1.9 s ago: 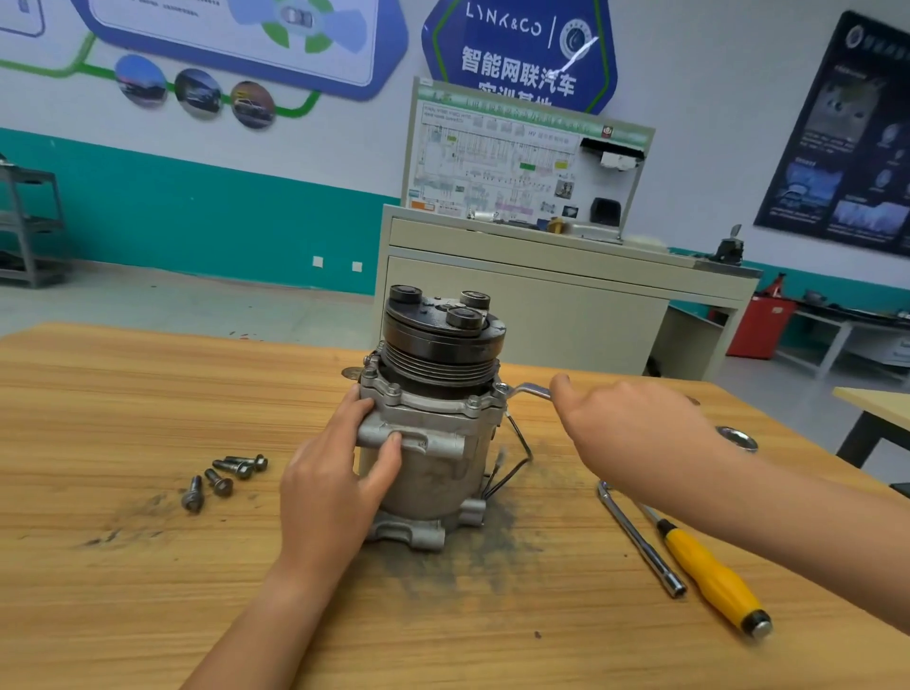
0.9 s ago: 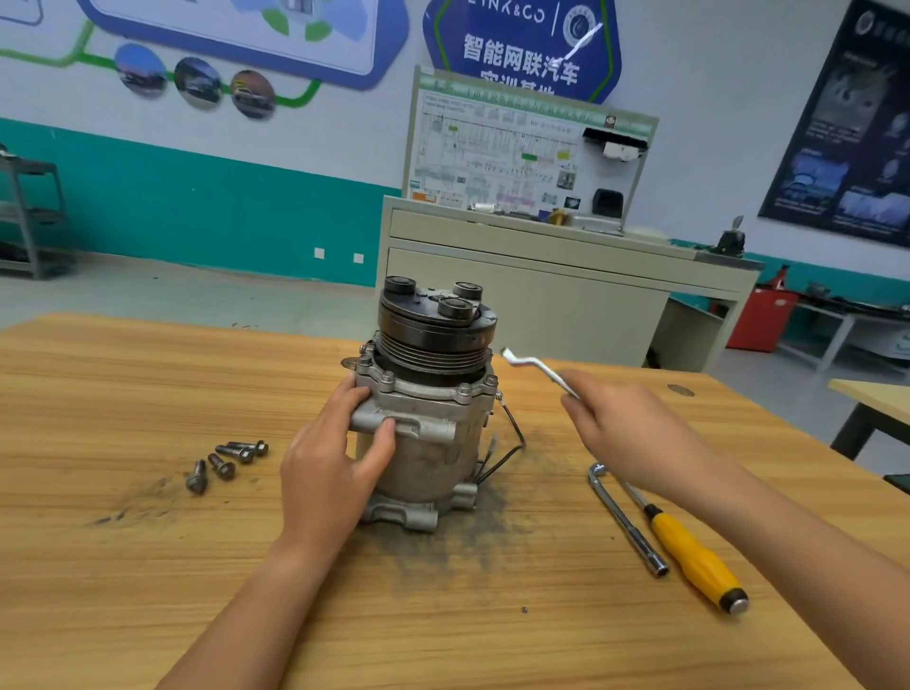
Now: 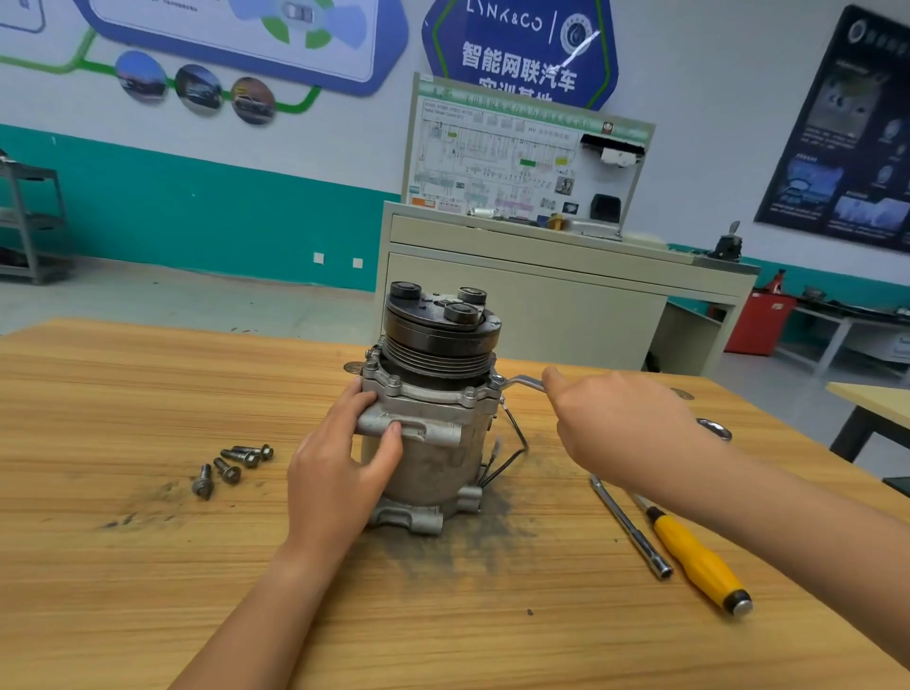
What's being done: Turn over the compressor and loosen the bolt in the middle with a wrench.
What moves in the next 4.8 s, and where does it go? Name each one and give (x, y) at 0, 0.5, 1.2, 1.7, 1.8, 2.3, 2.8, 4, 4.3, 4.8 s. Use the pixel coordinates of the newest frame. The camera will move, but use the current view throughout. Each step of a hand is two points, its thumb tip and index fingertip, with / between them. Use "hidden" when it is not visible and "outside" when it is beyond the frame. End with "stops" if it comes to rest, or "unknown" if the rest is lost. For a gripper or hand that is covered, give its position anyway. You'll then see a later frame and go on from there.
silver offset ring wrench: (536, 384) (514, 361) (545, 395) (559, 419) (565, 407) (546, 388) (532, 383) (521, 355) (556, 361) (526, 375)
left hand: (392, 431)/(377, 394) (389, 429)/(375, 390) (378, 413)/(368, 392) (382, 430)/(372, 399) (380, 432)/(371, 399) (384, 430)/(368, 406) (381, 439)/(367, 416) (431, 439)/(360, 369) (395, 427)/(349, 367) (384, 416)/(352, 370)
right hand: (574, 399)/(548, 374) (549, 363)/(531, 354) (562, 412)/(548, 396) (588, 433)/(565, 420) (585, 420)/(565, 403) (564, 403)/(543, 385) (558, 391)/(535, 381) (552, 348)/(528, 340) (564, 377)/(556, 368) (568, 381)/(547, 380)

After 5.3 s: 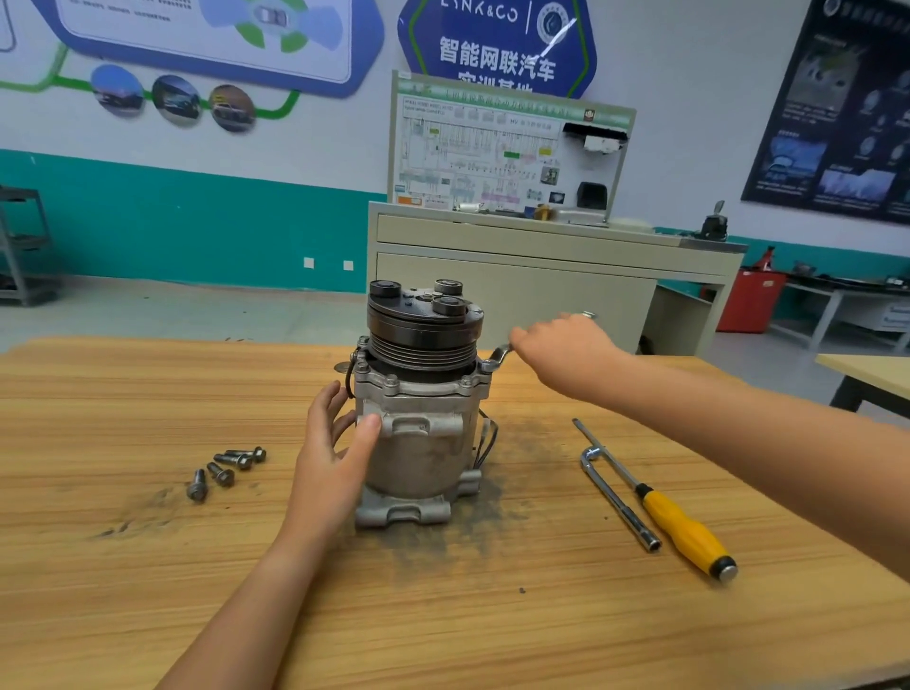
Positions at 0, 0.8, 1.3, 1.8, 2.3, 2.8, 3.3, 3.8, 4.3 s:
silver offset ring wrench: (505, 350) (528, 365) (502, 363) (516, 354) (545, 259) (518, 365) (504, 348) (531, 335) (511, 362)
right hand: (537, 345)/(524, 340) (554, 370)/(533, 359) (544, 372)/(530, 379) (552, 355)/(537, 350) (545, 295)/(547, 298) (561, 375)/(545, 369) (533, 338)/(522, 337) (530, 351)/(529, 355) (549, 379)/(534, 372)

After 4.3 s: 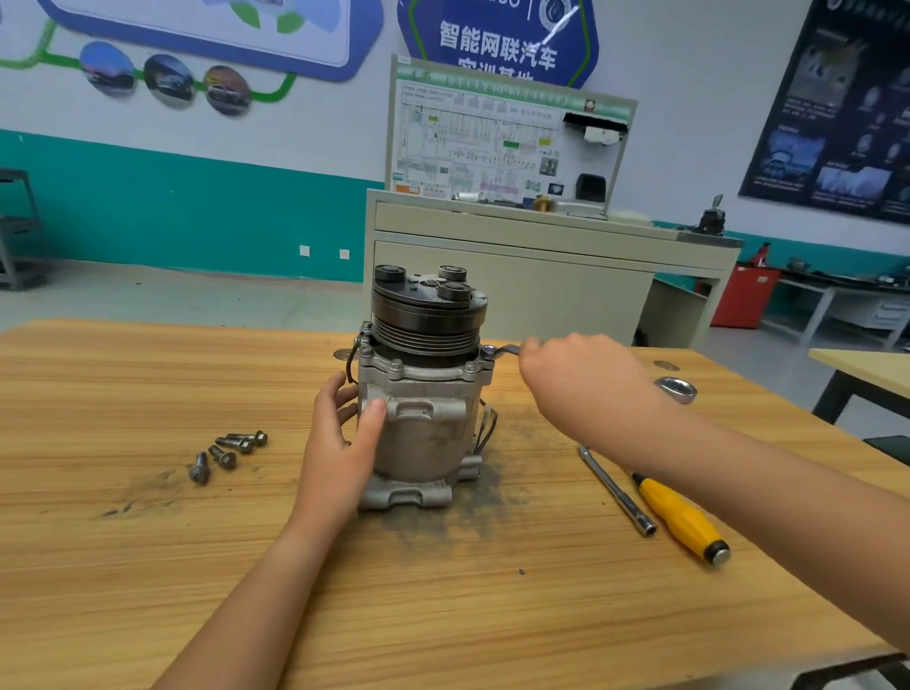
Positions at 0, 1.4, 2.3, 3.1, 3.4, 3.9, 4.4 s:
silver offset ring wrench: (513, 349) (529, 353) (525, 338) (546, 365) (520, 350) stops
right hand: (552, 366)/(536, 358) (547, 359)/(539, 348) (570, 329)/(550, 325) (554, 380)/(529, 341) (579, 369)/(526, 323) (536, 379)/(521, 334) (550, 368)/(539, 353)

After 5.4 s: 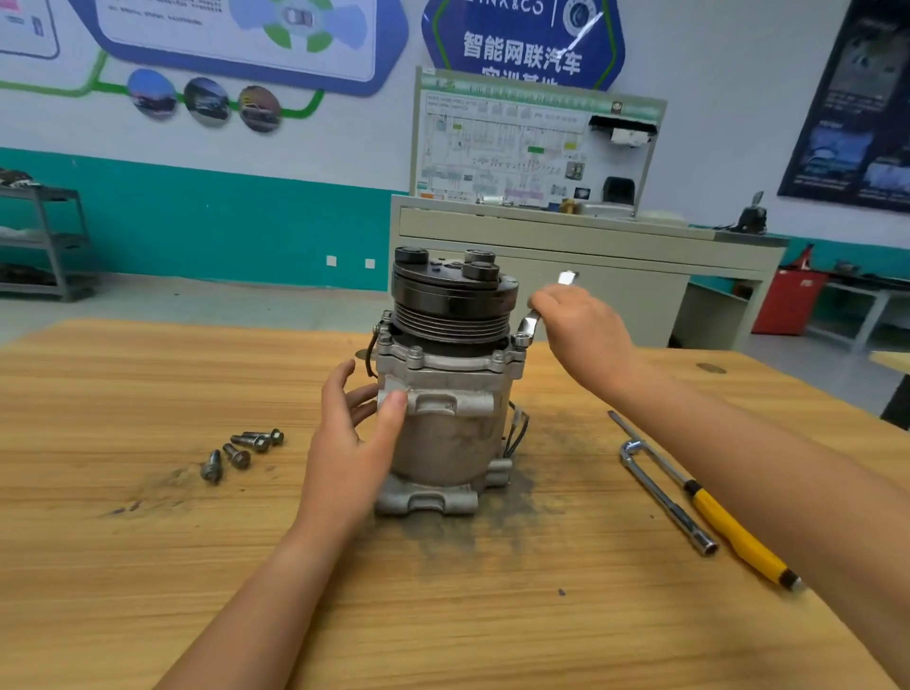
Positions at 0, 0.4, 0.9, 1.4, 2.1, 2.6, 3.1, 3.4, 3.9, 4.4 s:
silver offset ring wrench: (532, 319) (564, 296) (552, 338) (544, 323) (562, 339) (555, 338) (541, 319) (530, 317) (571, 345) (554, 335)
right hand: (556, 318)/(542, 314) (585, 330)/(579, 306) (605, 344)/(589, 351) (579, 307)/(557, 306) (574, 355)/(562, 327) (590, 350)/(580, 334) (573, 309)/(551, 303) (543, 301)/(530, 298) (587, 351)/(566, 324) (569, 349)/(587, 351)

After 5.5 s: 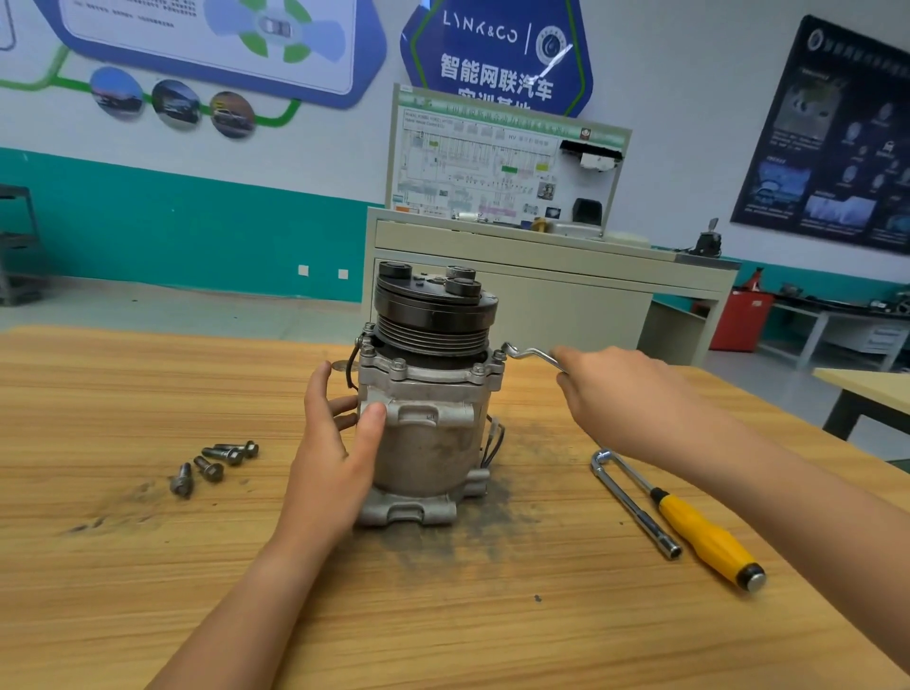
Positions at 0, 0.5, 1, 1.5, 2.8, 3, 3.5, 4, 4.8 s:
silver offset ring wrench: (545, 356) (535, 345) (527, 274) (539, 319) (511, 343) (523, 345) (543, 459) (569, 342) (544, 348)
left hand: (374, 407)/(328, 349) (380, 393)/(329, 353) (379, 412)/(337, 351) (383, 416)/(343, 358) (416, 444)/(391, 373) (412, 443)/(387, 375) (406, 436)/(390, 374) (405, 437)/(390, 374) (402, 434)/(379, 372)
right hand: (564, 369)/(547, 360) (566, 353)/(576, 363) (537, 286)/(533, 283) (540, 333)/(538, 355) (559, 351)/(538, 354) (568, 364)/(546, 353) (568, 456)/(574, 466) (580, 347)/(568, 341) (583, 357)/(560, 331)

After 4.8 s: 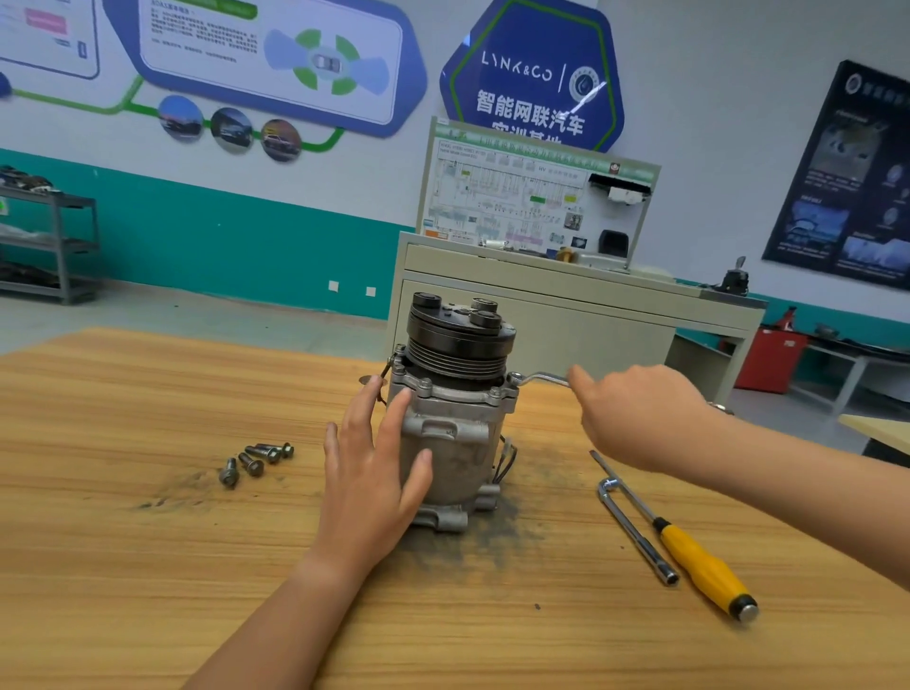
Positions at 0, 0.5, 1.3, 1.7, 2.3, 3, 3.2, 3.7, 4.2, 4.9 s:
silver offset ring wrench: (556, 378) (519, 367) (554, 380) (549, 375) (562, 311) (539, 378) (541, 377) (523, 361) (576, 375) (550, 375)
left hand: (425, 446)/(408, 390) (423, 445)/(408, 389) (423, 449)/(405, 396) (420, 452)/(405, 399) (420, 452)/(407, 398) (418, 452)/(407, 401) (414, 458)/(405, 407) (413, 462)/(405, 405) (412, 458)/(407, 411) (409, 454)/(408, 411)
right hand: (591, 389)/(571, 364) (526, 356)/(513, 354) (590, 391)/(563, 368) (582, 375)/(582, 381) (557, 324)/(558, 327) (583, 389)/(568, 380) (568, 393)/(573, 394) (538, 347)/(518, 336) (579, 386)/(586, 391) (576, 378)/(577, 375)

